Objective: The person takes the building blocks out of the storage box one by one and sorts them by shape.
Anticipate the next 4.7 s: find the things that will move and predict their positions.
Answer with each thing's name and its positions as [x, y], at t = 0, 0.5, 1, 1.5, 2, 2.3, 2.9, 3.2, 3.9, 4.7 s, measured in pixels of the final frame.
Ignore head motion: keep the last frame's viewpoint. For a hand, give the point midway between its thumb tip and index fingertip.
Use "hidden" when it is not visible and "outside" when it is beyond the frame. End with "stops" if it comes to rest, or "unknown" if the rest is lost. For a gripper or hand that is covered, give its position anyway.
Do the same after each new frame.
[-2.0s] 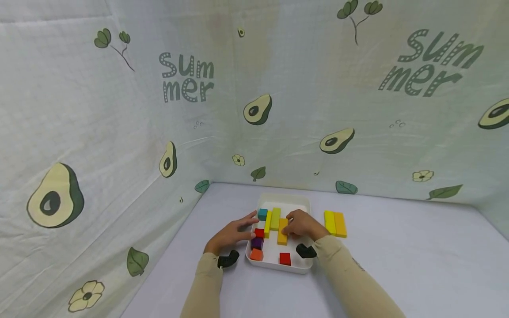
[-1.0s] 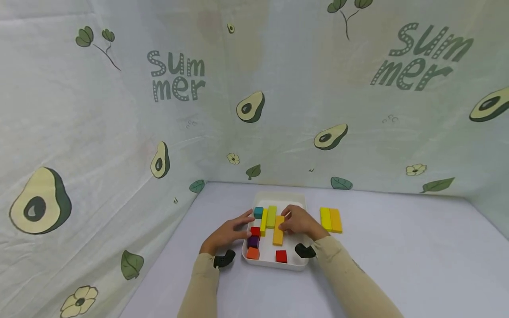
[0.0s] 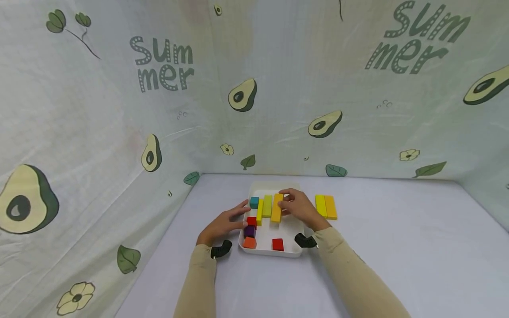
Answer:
orange-yellow rectangular block: [277, 208] [281, 205] [296, 200] [304, 200] [316, 199] [325, 199] [337, 201] [339, 203] [342, 208] [340, 209]
right hand: [280, 200] [286, 197] [302, 190] [311, 191] [323, 192] [333, 193] [345, 194] [347, 196] [347, 203] [347, 206]

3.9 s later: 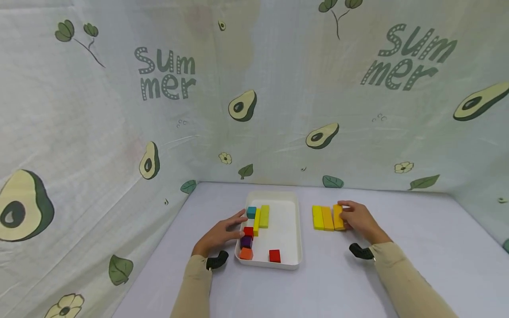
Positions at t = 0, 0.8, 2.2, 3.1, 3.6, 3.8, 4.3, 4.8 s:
right hand: [344, 213] [344, 216] [281, 205] [267, 211] stops

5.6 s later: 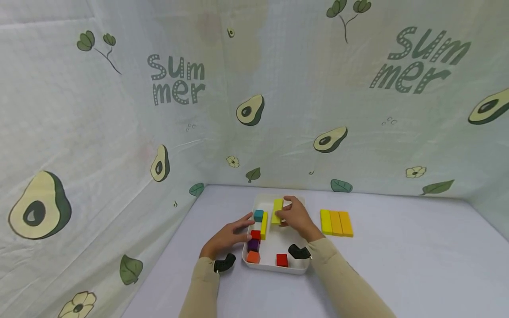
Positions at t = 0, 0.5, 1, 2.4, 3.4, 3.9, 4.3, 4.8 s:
pale yellow-green rectangular block: [277, 211] [281, 209] [293, 212] [314, 213] [332, 214] [342, 214] [346, 215] [354, 220]
right hand: [282, 207] [285, 205] [298, 207] [320, 208] [339, 209] [351, 209] [355, 211] [363, 216]

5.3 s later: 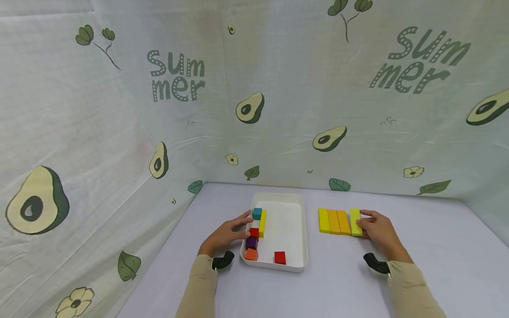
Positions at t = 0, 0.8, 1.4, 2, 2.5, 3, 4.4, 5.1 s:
right hand: [365, 219] [364, 221] [363, 222] [364, 222] [360, 212] [322, 207] [273, 216] [265, 216]

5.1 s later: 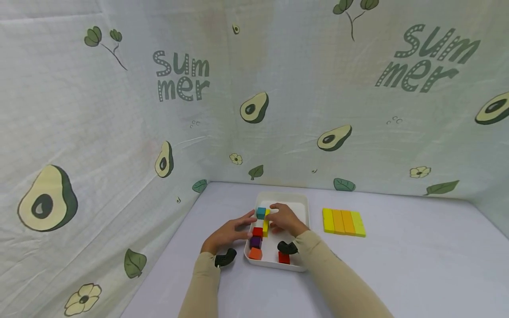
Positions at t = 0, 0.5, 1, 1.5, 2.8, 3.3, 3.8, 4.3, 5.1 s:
bright yellow rectangular block: [266, 223] [267, 222] [269, 222] [274, 218] [317, 208] [329, 208] [339, 207] [352, 209] [369, 218]
right hand: [269, 216] [267, 218] [270, 218] [278, 211] [325, 201] [339, 202] [349, 201] [363, 203] [382, 214]

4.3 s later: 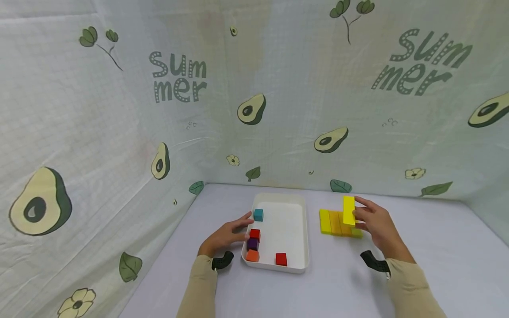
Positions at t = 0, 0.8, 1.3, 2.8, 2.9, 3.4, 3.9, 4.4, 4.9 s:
bright yellow rectangular block: [349, 210] [365, 220] [366, 223] [361, 227] stops
right hand: [359, 204] [378, 215] [378, 219] [378, 221] [379, 221] [356, 211] [317, 221] [291, 240] [283, 254]

